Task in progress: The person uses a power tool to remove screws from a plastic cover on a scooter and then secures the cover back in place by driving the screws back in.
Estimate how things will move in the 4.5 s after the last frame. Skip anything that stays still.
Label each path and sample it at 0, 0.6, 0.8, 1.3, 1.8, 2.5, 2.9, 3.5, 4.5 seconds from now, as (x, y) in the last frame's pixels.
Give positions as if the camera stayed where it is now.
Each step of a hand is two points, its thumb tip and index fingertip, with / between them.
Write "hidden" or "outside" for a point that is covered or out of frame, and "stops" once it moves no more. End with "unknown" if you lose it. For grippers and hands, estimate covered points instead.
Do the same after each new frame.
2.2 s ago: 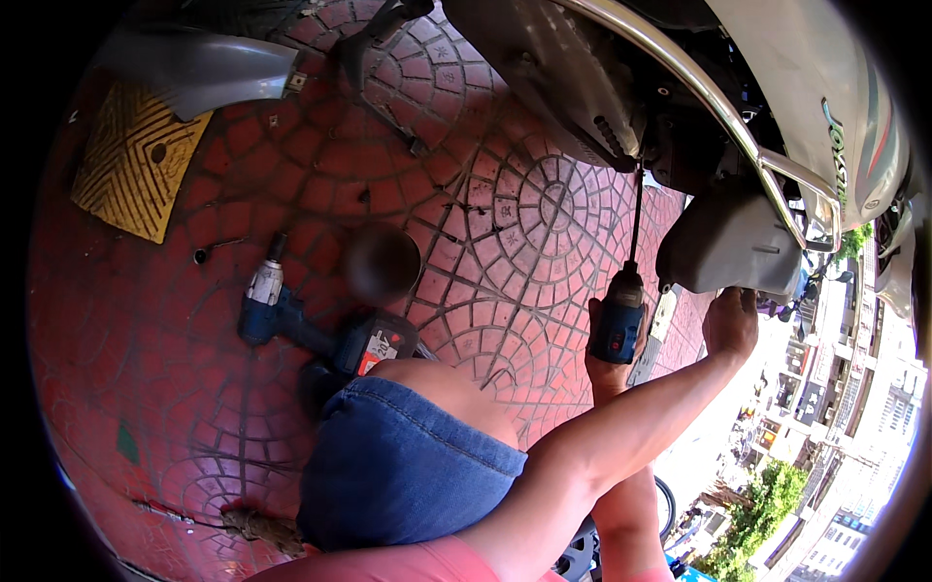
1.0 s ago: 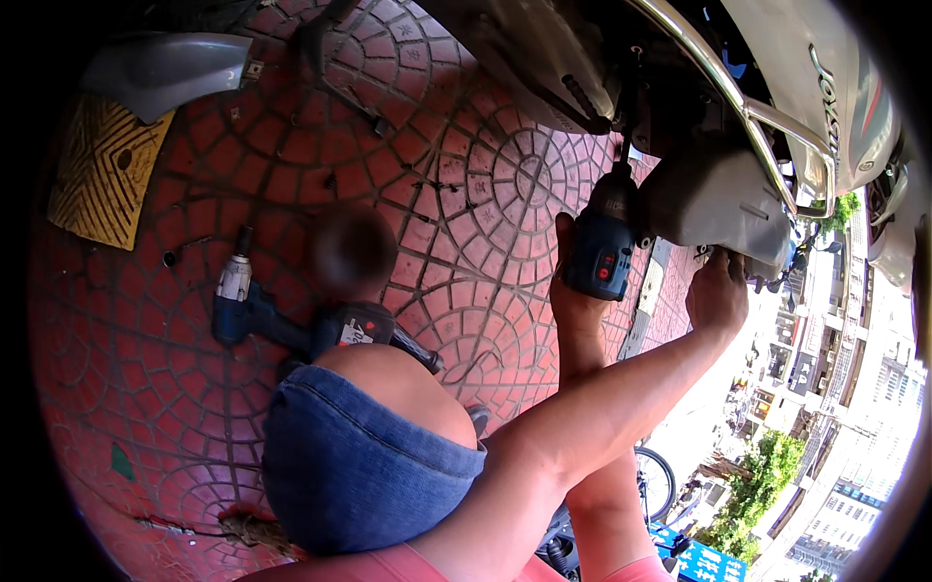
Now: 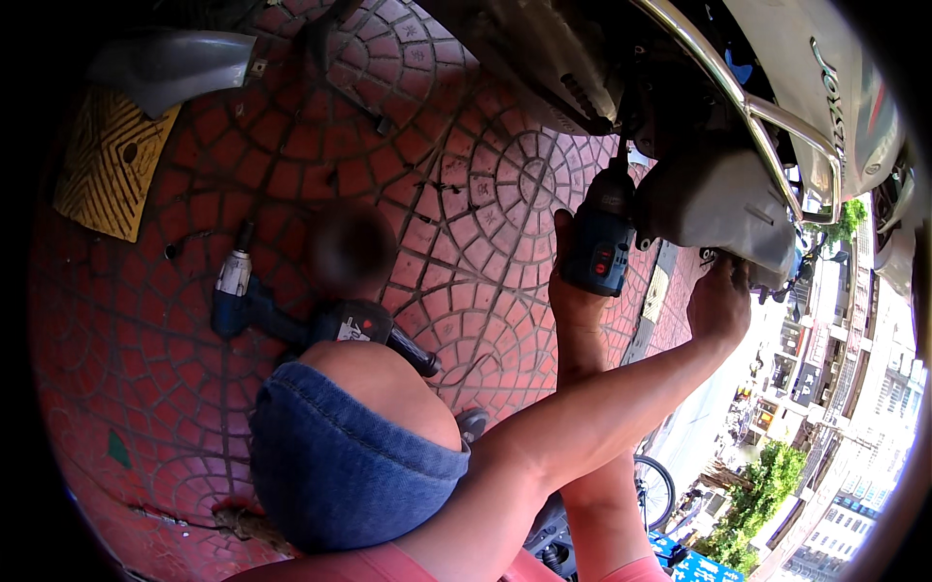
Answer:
blue cordless driver with long bit: (600, 237) (587, 241) (596, 241) (594, 224) (601, 221) (593, 216) (599, 211) (592, 192) (632, 358)
dark grey plastic scooter cover: (719, 205) (712, 204) (711, 202) (714, 200) (717, 206) (710, 201) (713, 198) (715, 186) (637, 138)
left hand: (742, 258)/(734, 261) (742, 251)/(728, 252) (739, 254)/(730, 255) (739, 254)/(731, 258) (741, 265)/(731, 257) (738, 273)/(725, 254) (734, 272)/(723, 248) (734, 261)/(721, 243) (589, 212)/(601, 208)
right hand: (557, 214)/(572, 215) (558, 214)/(571, 211) (563, 217)/(573, 216) (562, 205)/(573, 204) (561, 199)/(575, 196) (563, 199)/(566, 193) (560, 188)/(574, 185) (568, 202)/(611, 173) (598, 360)/(609, 353)

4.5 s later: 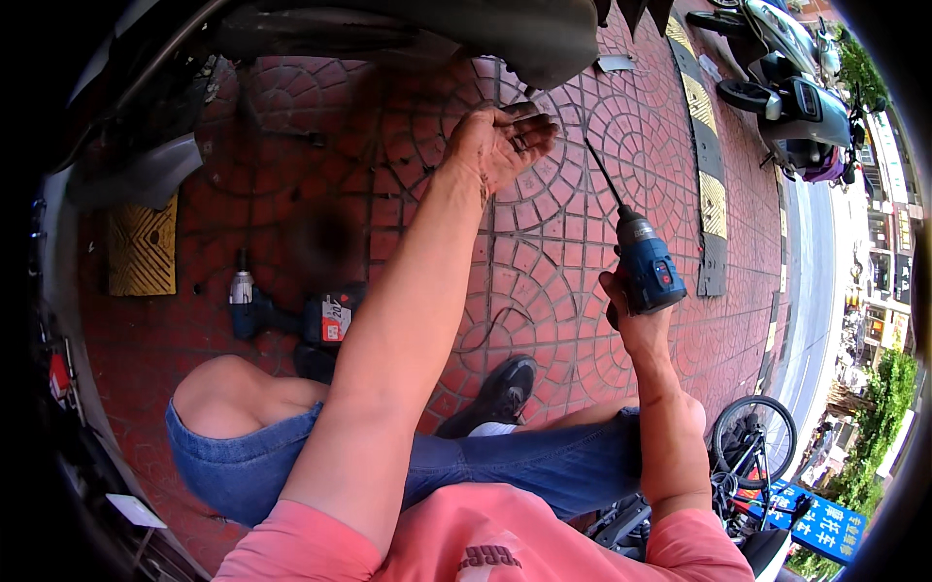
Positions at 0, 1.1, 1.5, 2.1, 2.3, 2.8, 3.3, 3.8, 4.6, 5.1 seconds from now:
blue cordless driver with long bit: (647, 262) (601, 253) (603, 251) (591, 256) (582, 270) (555, 269) (524, 273) (570, 297) (601, 311) (601, 310)
dark grey plastic scooter cover: (527, 32) (527, 32) (527, 32) (527, 32) (527, 32) (527, 32) (479, 7) outside outside (588, 12)
left hand: (517, 118)/(534, 109) (505, 157)/(524, 156) (483, 115)/(512, 114) (501, 111)/(519, 113) (512, 97)/(533, 99) (460, 66)/(484, 75) (442, 38)/(457, 44) (517, 18)/(536, 28) (561, 27)/(545, 22) (637, 48)/(623, 51)
right hand: (602, 275)/(618, 265) (552, 279)/(570, 263) (556, 276)/(573, 263) (565, 278)/(579, 258) (551, 301)/(563, 261) (538, 269)/(556, 228) (526, 266)/(539, 213) (562, 279)/(583, 242) (569, 288)/(598, 259) (570, 295)/(591, 252)

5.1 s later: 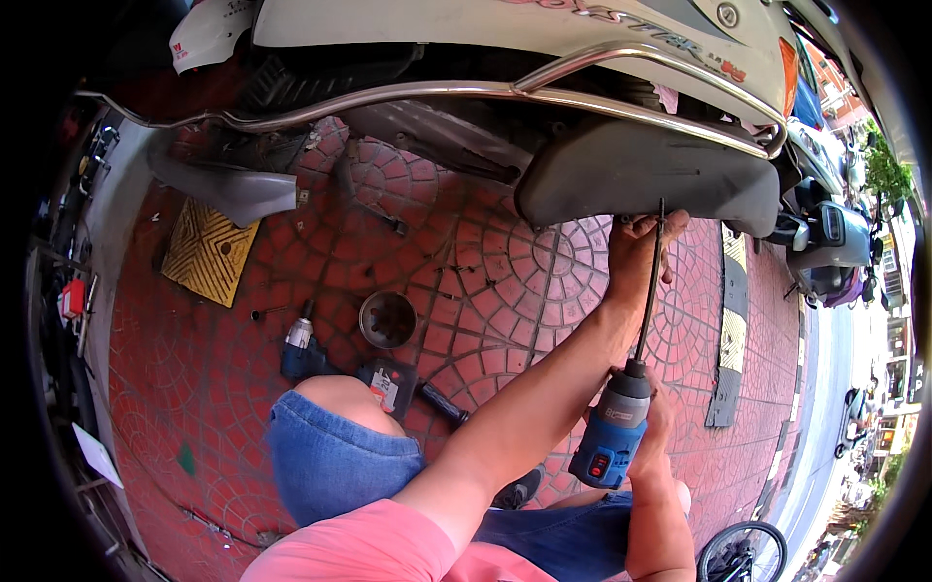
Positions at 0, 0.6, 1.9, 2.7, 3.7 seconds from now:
blue cordless driver with long bit: (613, 428) (565, 285) (552, 228) (539, 208) (527, 205)
dark grey plastic scooter cover: (648, 173) (669, 188) (670, 174) (664, 172) (655, 168)
left hand: (680, 219)/(669, 216) (680, 221)/(664, 198) (660, 209)/(651, 196) (637, 206)/(630, 197) (615, 209)/(611, 208)
right hand: (591, 414)/(613, 382) (605, 299)/(599, 250) (593, 255)/(594, 207) (584, 237)/(582, 191) (572, 241)/(573, 178)

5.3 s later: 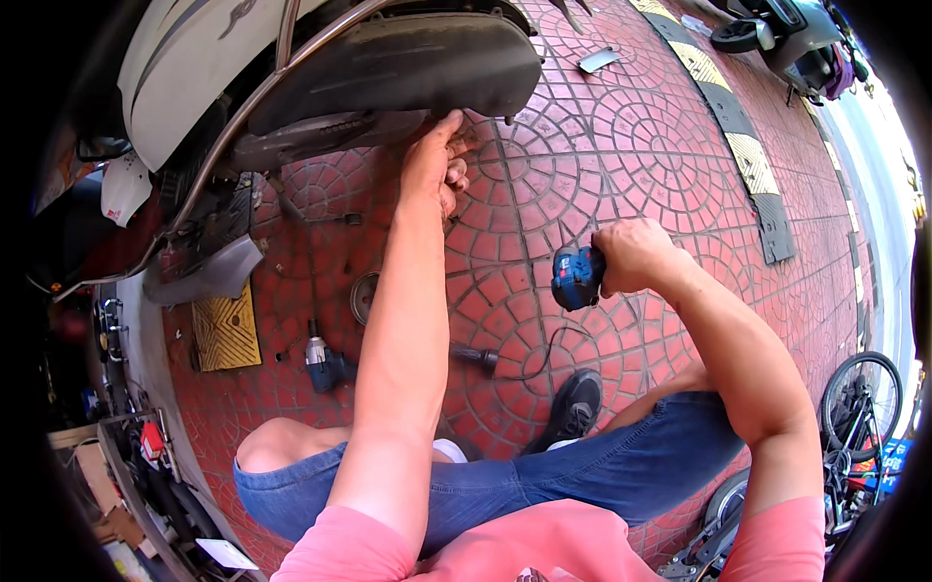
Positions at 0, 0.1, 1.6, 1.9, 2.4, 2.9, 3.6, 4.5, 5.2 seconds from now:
blue cordless driver with long bit: (578, 276) (572, 280) (555, 141) (568, 124) (591, 127) (577, 125) (569, 121) (581, 127) (613, 111)
dark grey plastic scooter cover: (408, 70) (411, 68) (350, 164) (446, 89) (429, 55) (414, 47) (405, 56) (410, 55) (398, 57)
left hand: (460, 112)/(464, 127) (464, 94)/(468, 113) (334, 133)/(365, 154) (418, 83)/(435, 103) (429, 67)/(438, 104) (426, 66)/(431, 85) (439, 61)/(445, 85) (456, 63)/(461, 80) (445, 63)/(453, 84)
right hand: (612, 289)/(612, 260) (607, 288)/(606, 262) (572, 169)/(574, 164) (578, 159)/(583, 154) (599, 155)/(611, 157) (588, 156)/(604, 150) (578, 153)/(589, 133) (588, 158)/(601, 137) unknown

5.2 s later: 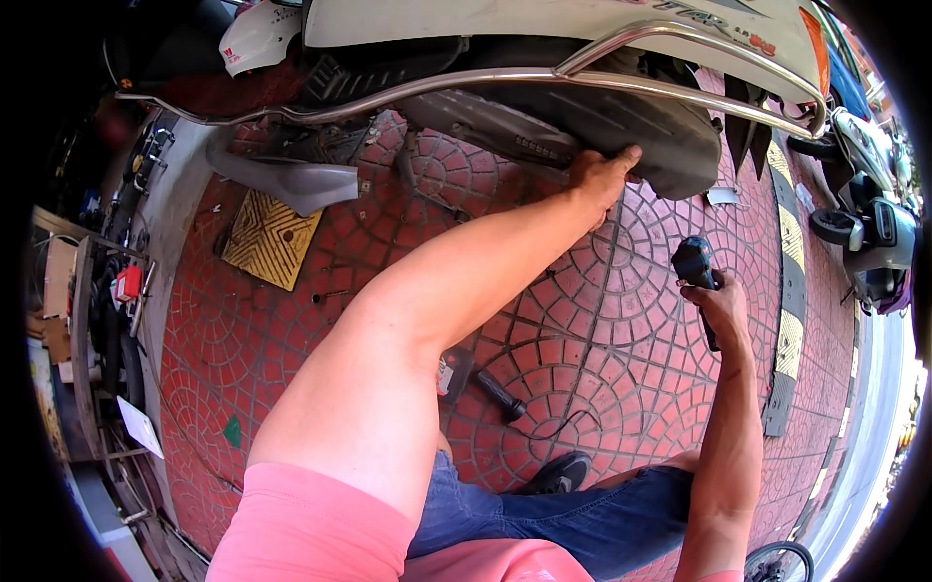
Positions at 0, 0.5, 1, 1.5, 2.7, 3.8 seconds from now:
blue cordless driver with long bit: (730, 267) (751, 269) (752, 267) (749, 290) (601, 331) (527, 180)
dark grey plastic scooter cover: (623, 128) (656, 137) (628, 130) stops
left hand: (639, 150)/(630, 167) (698, 155)/(695, 185) (673, 156)/(667, 185) (611, 239)/(617, 242) (568, 132)/(588, 124) (522, 91)/(555, 101)

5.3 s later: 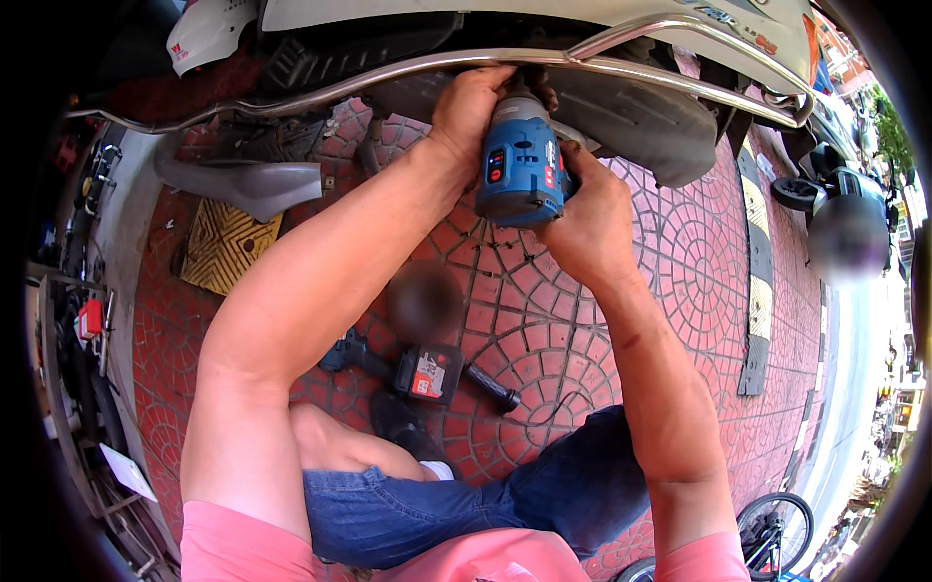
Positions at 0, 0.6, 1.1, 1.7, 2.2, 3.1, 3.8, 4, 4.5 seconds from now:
blue cordless driver with long bit: (520, 163) (517, 161) (554, 256) (714, 301) (709, 286) (686, 270) (678, 243) (675, 239) (674, 225)
dark grey plastic scooter cover: (623, 119) (623, 119) (623, 119) (614, 111) (598, 108) (601, 107) (610, 125) stops
left hand: (514, 58)/(544, 69) (511, 57)/(535, 72) (509, 104)/(535, 134) (630, 132)/(613, 150) (609, 120)/(600, 136) (613, 113)/(606, 135) (594, 96)/(597, 126) (584, 67)/(606, 112) (570, 51)/(603, 108)
right hand: (527, 196)/(546, 151) (544, 198)/(553, 148) (605, 263)/(603, 222) (724, 324)/(738, 288) (706, 316)/(729, 278) (695, 292)/(709, 255) (675, 267)/(703, 237) (672, 267)/(698, 235) (668, 253)/(695, 225)

